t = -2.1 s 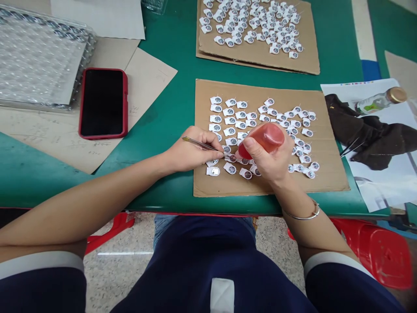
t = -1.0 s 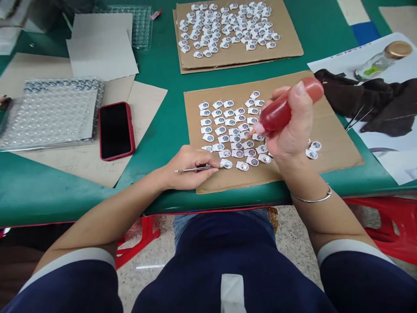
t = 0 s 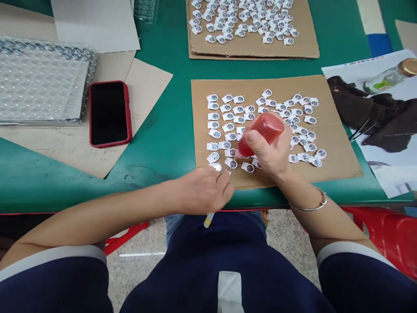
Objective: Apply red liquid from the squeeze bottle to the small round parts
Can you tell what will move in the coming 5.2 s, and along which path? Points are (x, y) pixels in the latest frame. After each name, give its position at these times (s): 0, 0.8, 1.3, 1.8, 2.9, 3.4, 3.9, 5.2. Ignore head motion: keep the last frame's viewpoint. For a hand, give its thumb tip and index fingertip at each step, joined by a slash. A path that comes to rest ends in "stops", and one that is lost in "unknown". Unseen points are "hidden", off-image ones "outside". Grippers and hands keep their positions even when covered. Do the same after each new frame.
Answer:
red squeeze bottle: (261, 134) (252, 138) (254, 136) (256, 133) (261, 136) (284, 175) (271, 177) (273, 173)
metal tweezers with yellow end: (212, 210) (214, 214) (213, 213) (213, 213) (208, 192) (206, 155) stops
left hand: (227, 186)/(225, 186) (228, 187)/(227, 187) (227, 186)/(225, 187) (227, 186)/(227, 186) (222, 180)/(218, 184) (222, 165)/(222, 164) stops
right hand: (246, 135)/(250, 131) (237, 140)/(242, 135) (240, 136)/(244, 132) (241, 134)/(247, 130) (243, 139)/(251, 130) (274, 175)/(285, 160) (253, 178)/(264, 164) (258, 172)/(267, 163)

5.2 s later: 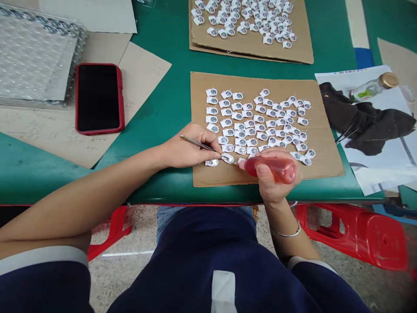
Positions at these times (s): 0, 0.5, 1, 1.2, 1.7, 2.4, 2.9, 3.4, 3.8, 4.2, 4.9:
red squeeze bottle: (270, 168) (271, 168) (271, 168) (271, 168) (271, 167) (397, 82) (286, 99) (282, 101) (281, 102) (263, 110) (246, 118)
metal tweezers with yellow end: (202, 146) (202, 145) (201, 145) (201, 145) (201, 145) (195, 143) (201, 155) (201, 156) (202, 158) (205, 174) (212, 187)
left hand: (220, 157)/(220, 156) (219, 156)/(220, 157) (220, 157)/(220, 156) (219, 156)/(220, 157) (219, 157)/(220, 156) (216, 144)/(216, 144) (216, 149)/(217, 151) (215, 149)/(217, 150) (214, 152)/(218, 151) (212, 157)/(210, 161) (220, 161)/(219, 160)
right hand: (255, 166)/(264, 157) (257, 165)/(265, 157) (257, 164)/(265, 157) (257, 164)/(266, 156) (258, 163)/(267, 155) outside/(382, 65) (283, 87)/(274, 96) (278, 93)/(269, 99) (276, 94)/(267, 98) (249, 107)/(250, 106) (228, 122)/(236, 115)

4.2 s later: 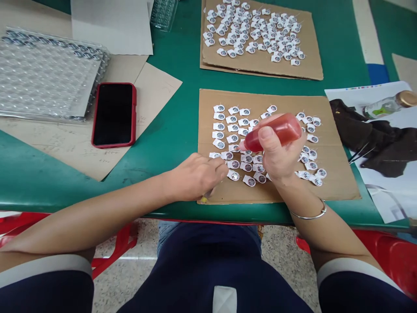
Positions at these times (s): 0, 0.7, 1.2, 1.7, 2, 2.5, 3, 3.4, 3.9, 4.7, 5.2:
red squeeze bottle: (272, 134) (254, 139) (255, 137) (258, 136) (257, 137) (276, 131) (274, 152) (269, 152) (267, 152) (266, 155) (267, 155)
metal tweezers with yellow end: (210, 192) (216, 206) (216, 206) (215, 205) (214, 204) (211, 196) (207, 186) (207, 186) (207, 187) (208, 182) (207, 174)
left hand: (218, 175)/(216, 178) (226, 180)/(225, 178) (225, 180)/(224, 178) (224, 178)/(223, 179) (224, 178)/(221, 180) (219, 175)/(218, 178) (211, 173)/(213, 176) (212, 174)/(214, 177) (210, 174)/(214, 177) (215, 171)/(217, 174) (220, 168)/(222, 171)
right hand: (257, 131)/(258, 128) (235, 142)/(243, 135) (237, 139)/(246, 131) (238, 137)/(249, 130) (238, 138)/(249, 134) (259, 129)/(267, 120) (258, 152)/(269, 143) (254, 152)/(263, 142) (252, 151)/(262, 143) (251, 155)/(261, 147) (251, 153)/(259, 146)

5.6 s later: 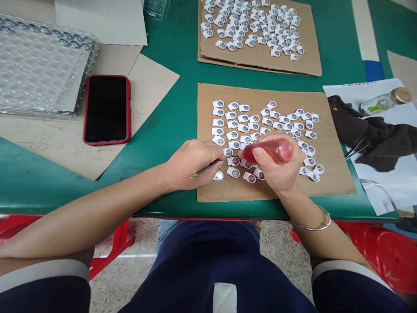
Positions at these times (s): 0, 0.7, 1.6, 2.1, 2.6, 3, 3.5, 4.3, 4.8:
red squeeze bottle: (267, 152) (264, 152) (317, 131) (340, 112) (342, 120) (340, 119) (313, 126) (281, 135) (282, 134)
metal tweezers with yellow end: (207, 168) (205, 155) (197, 145) (233, 161) (231, 174) (230, 179) (240, 200) stops
left hand: (219, 163)/(224, 167) (218, 157)/(220, 159) (220, 152)/(219, 152) (251, 158)/(254, 156) (245, 168)/(248, 166) (241, 168)/(244, 167) (245, 175)/(244, 176) stops
right hand: (252, 151)/(260, 143) (249, 152)/(257, 144) (325, 123)/(309, 122) (354, 92)/(325, 104) (369, 104)/(331, 111) (364, 105)/(328, 116) unknown

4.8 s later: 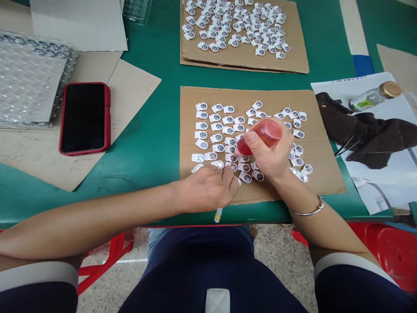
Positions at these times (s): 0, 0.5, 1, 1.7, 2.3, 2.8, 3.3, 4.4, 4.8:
metal tweezers with yellow end: (220, 209) (220, 208) (219, 207) (218, 208) (215, 201) (213, 191) (210, 173) (210, 171) (210, 170)
left hand: (228, 181)/(228, 181) (228, 181)/(226, 182) (229, 182)/(226, 182) (229, 183)/(226, 182) (224, 177)/(224, 179) (218, 175)/(220, 177) (224, 168)/(225, 173) stops

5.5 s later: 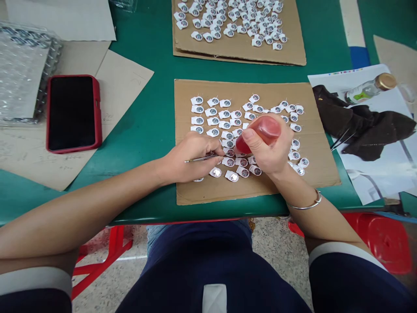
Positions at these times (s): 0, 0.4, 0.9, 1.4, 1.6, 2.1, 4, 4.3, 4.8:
red squeeze bottle: (259, 136) (257, 135) (258, 136) (317, 109) (320, 90) (292, 98) (253, 120) stops
metal tweezers with yellow end: (204, 158) (202, 152) (200, 146) (190, 135) (200, 143) (211, 172) (219, 192) stops
left hand: (219, 158)/(221, 161) (218, 156)/(221, 158) (220, 155)/(221, 154) (220, 146)/(219, 144) (218, 143)/(221, 144) (219, 159)/(222, 160) (225, 165)/(224, 167) stops
right hand: (241, 135)/(251, 128) (241, 136)/(250, 128) (241, 135)/(250, 127) (342, 88)/(310, 104) (346, 60)/(312, 84) (296, 73)/(285, 94) (237, 120)/(242, 114) (234, 119)/(245, 116) (234, 118)/(246, 116)

